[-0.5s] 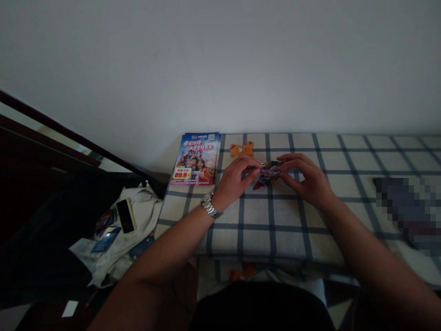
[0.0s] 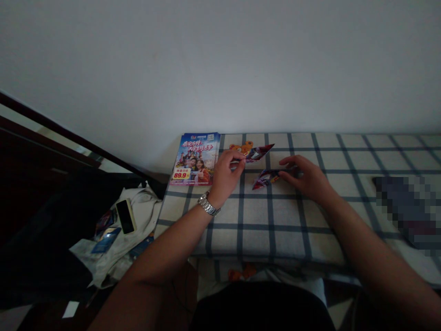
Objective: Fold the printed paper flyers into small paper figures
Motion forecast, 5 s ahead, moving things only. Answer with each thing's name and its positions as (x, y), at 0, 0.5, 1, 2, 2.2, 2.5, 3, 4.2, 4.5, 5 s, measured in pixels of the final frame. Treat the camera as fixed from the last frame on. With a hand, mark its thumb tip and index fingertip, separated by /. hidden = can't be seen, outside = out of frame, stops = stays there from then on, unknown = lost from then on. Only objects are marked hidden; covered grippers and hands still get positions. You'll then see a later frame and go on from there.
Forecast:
folded paper boat: (266, 178) (275, 170) (275, 174) (272, 165) (275, 161) (271, 172) (264, 188) (264, 166) (272, 159) (282, 148)
left hand: (245, 161)/(245, 159) (249, 167)/(251, 164) (263, 180)/(267, 162) (261, 172)/(259, 169) (261, 175)/(262, 170) (256, 168)/(259, 165) (260, 173)/(264, 163) (254, 164)/(249, 162) (248, 161)/(247, 158) (246, 164)/(247, 160)
right hand: (280, 174)/(281, 165) (287, 166)/(288, 167) (285, 168)/(290, 171) (281, 176)/(276, 170) (284, 174)/(280, 171) (284, 181)/(280, 181) (278, 192)/(272, 190) (285, 174)/(281, 169) (289, 169)/(291, 163) (298, 160)/(302, 156)

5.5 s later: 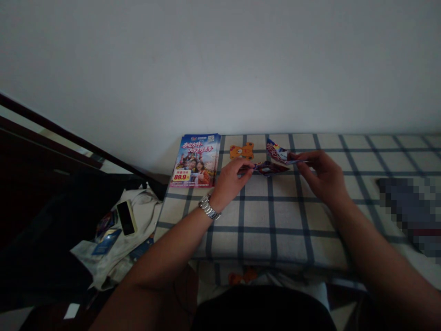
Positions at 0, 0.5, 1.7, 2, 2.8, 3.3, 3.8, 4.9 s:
folded paper boat: (269, 169) (269, 173) (268, 174) (267, 174) (268, 174) (268, 173) (267, 178) (269, 180)
folded paper boat: (278, 154) (270, 166) (269, 169) (268, 169) (269, 171) (269, 170) (268, 174) (269, 175)
left hand: (252, 171)/(254, 167) (254, 173)/(255, 169) (254, 174)/(257, 166) (255, 173)/(257, 168) (255, 172)/(256, 172) (255, 172)/(257, 171) (257, 170)/(253, 172) (265, 187)/(266, 173)
right hand: (298, 165)/(299, 160) (290, 172)/(288, 169) (288, 175)/(285, 172) (288, 173)/(284, 172) (286, 173)/(282, 170) (286, 173)/(281, 170) (277, 191)/(274, 167) (277, 186)/(274, 175)

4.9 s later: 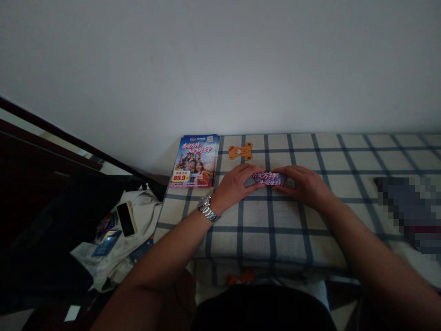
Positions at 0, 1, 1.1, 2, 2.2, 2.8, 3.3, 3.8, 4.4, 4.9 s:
folded paper boat: (267, 179) (267, 171) (273, 166) (320, 141) stops
folded paper boat: (268, 175) (269, 167) (274, 163) (322, 138) stops
left hand: (264, 186)/(265, 173) (261, 179)/(261, 158) (258, 175)/(258, 157) (256, 178)/(258, 170) (256, 179)/(258, 171) (256, 180)/(258, 172) (256, 181)/(258, 172) (253, 180)/(256, 170) (203, 190)/(202, 178) (198, 188)/(200, 180)
right hand: (276, 186)/(273, 175) (286, 172)/(286, 169) (290, 167)/(291, 165) (326, 153)/(328, 152) (324, 154)/(329, 149) (288, 168)/(287, 167) (277, 174)/(276, 174) stops

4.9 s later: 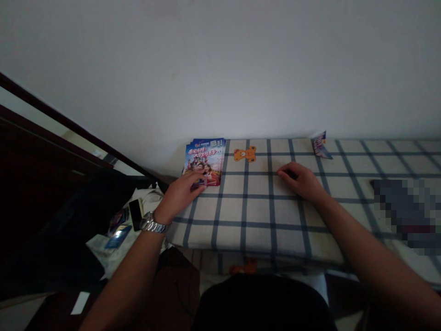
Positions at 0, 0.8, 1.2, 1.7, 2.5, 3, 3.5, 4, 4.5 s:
colorful printed flyer: (203, 163) (204, 161) (203, 159) (253, 168) (266, 174) stops
left hand: (205, 186)/(207, 179) (207, 181)/(206, 178) (204, 174)/(205, 173) (254, 191)/(256, 189) (262, 180)/(266, 165) (261, 179)/(262, 162) (261, 183)/(266, 168) (261, 204)/(267, 176) (262, 196)/(267, 176)
right hand: (280, 174)/(279, 175) (279, 174)/(278, 175) (279, 174)/(278, 175) (284, 169)/(283, 170) (274, 183)/(269, 167) (276, 186)/(271, 169) (276, 195)/(269, 175) (276, 195)/(270, 175) (278, 203)/(269, 179)

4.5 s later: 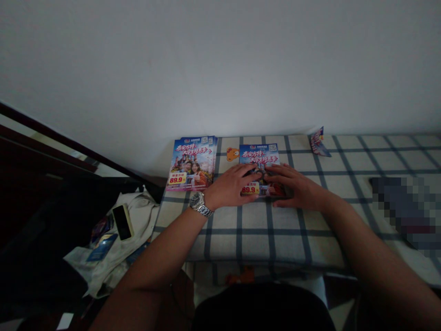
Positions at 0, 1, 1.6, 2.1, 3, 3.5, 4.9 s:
colorful printed flyer: (261, 172) (260, 177) (261, 178) (262, 183) stops
left hand: (258, 197)/(262, 176) (258, 184)/(258, 178) (254, 182)/(256, 163) (255, 182)/(258, 166) (254, 180)/(255, 165) (253, 178)/(254, 167) (251, 179)/(252, 167)
right hand: (275, 204)/(265, 179) (277, 184)/(273, 180) (272, 183)/(271, 179) (272, 183)/(270, 176) (273, 180)/(270, 168) (274, 179)/(272, 170) (274, 176)/(274, 172)

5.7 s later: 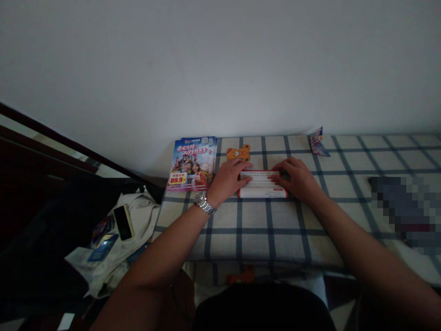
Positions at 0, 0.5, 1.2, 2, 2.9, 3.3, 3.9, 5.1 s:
left hand: (251, 179)/(253, 168) (251, 178)/(253, 168) (251, 178)/(253, 174) (252, 179)/(257, 176) (264, 187)/(261, 181) (264, 188)/(261, 181) (258, 191)/(263, 179) (257, 193)/(261, 180)
right hand: (274, 176)/(273, 171) (274, 176)/(273, 172) (274, 176)/(273, 171) (273, 176)/(272, 174) (275, 173)/(272, 174) (273, 181)/(267, 179) (268, 191)/(264, 182) (263, 196)/(266, 183)

